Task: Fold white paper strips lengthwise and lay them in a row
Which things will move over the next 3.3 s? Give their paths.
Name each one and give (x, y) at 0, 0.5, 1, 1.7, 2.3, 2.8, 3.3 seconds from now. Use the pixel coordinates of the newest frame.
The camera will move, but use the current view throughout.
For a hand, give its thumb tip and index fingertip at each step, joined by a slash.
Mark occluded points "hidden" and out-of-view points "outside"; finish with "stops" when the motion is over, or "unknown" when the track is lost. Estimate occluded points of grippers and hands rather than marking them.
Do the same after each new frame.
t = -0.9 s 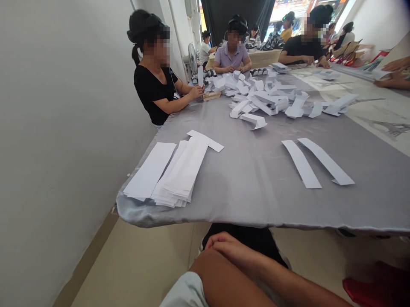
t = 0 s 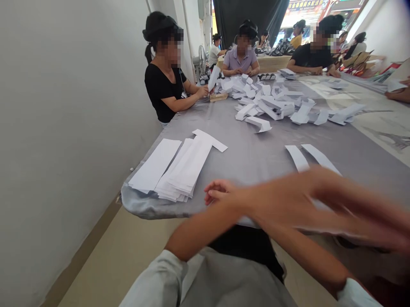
white paper sheet: (193, 164) (193, 164) (193, 164) (193, 164) (193, 164) (200, 162) (242, 141)
right hand: (208, 191)/(205, 193) (199, 207)/(196, 207) (183, 226)/(189, 224) (176, 229)/(184, 229) (173, 230)/(181, 228) (172, 229)/(179, 230) (227, 149)/(227, 153)

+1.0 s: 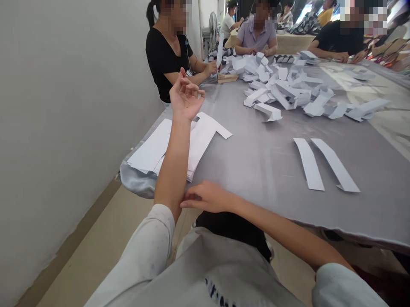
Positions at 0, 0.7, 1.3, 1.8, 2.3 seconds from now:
left hand: (182, 72)/(189, 68) (206, 129)/(204, 118) (206, 129)/(202, 119) (203, 128)/(200, 119) (223, 96)/(215, 95)
right hand: (180, 209)/(186, 206) (173, 210)/(181, 211) (170, 211)/(177, 210) (168, 210)/(176, 212) (232, 135)/(231, 139)

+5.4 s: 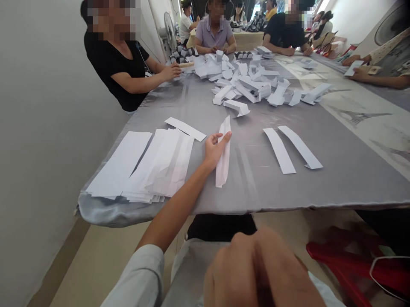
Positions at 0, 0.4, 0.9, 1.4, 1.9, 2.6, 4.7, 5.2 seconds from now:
white paper sheet: hidden (225, 152) (225, 147) (227, 154) (227, 156) (227, 155) (204, 146) (205, 133)

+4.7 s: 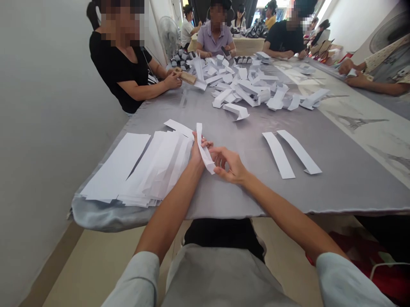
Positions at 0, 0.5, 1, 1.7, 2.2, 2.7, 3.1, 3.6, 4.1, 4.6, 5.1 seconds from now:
white paper sheet: (203, 149) (204, 137) (223, 129) (228, 124) (218, 116) (226, 119) (225, 118) (232, 117) (243, 118) (237, 115) (231, 118)
right hand: (211, 169)/(209, 154) (208, 170)/(200, 167) (216, 158)/(213, 148) (224, 147)/(223, 137) (224, 146)/(223, 140) (228, 141)/(233, 135) (224, 142)/(228, 140) (225, 141)/(227, 146) (226, 140)/(227, 146) (227, 139)/(230, 148) (226, 140)/(230, 149)

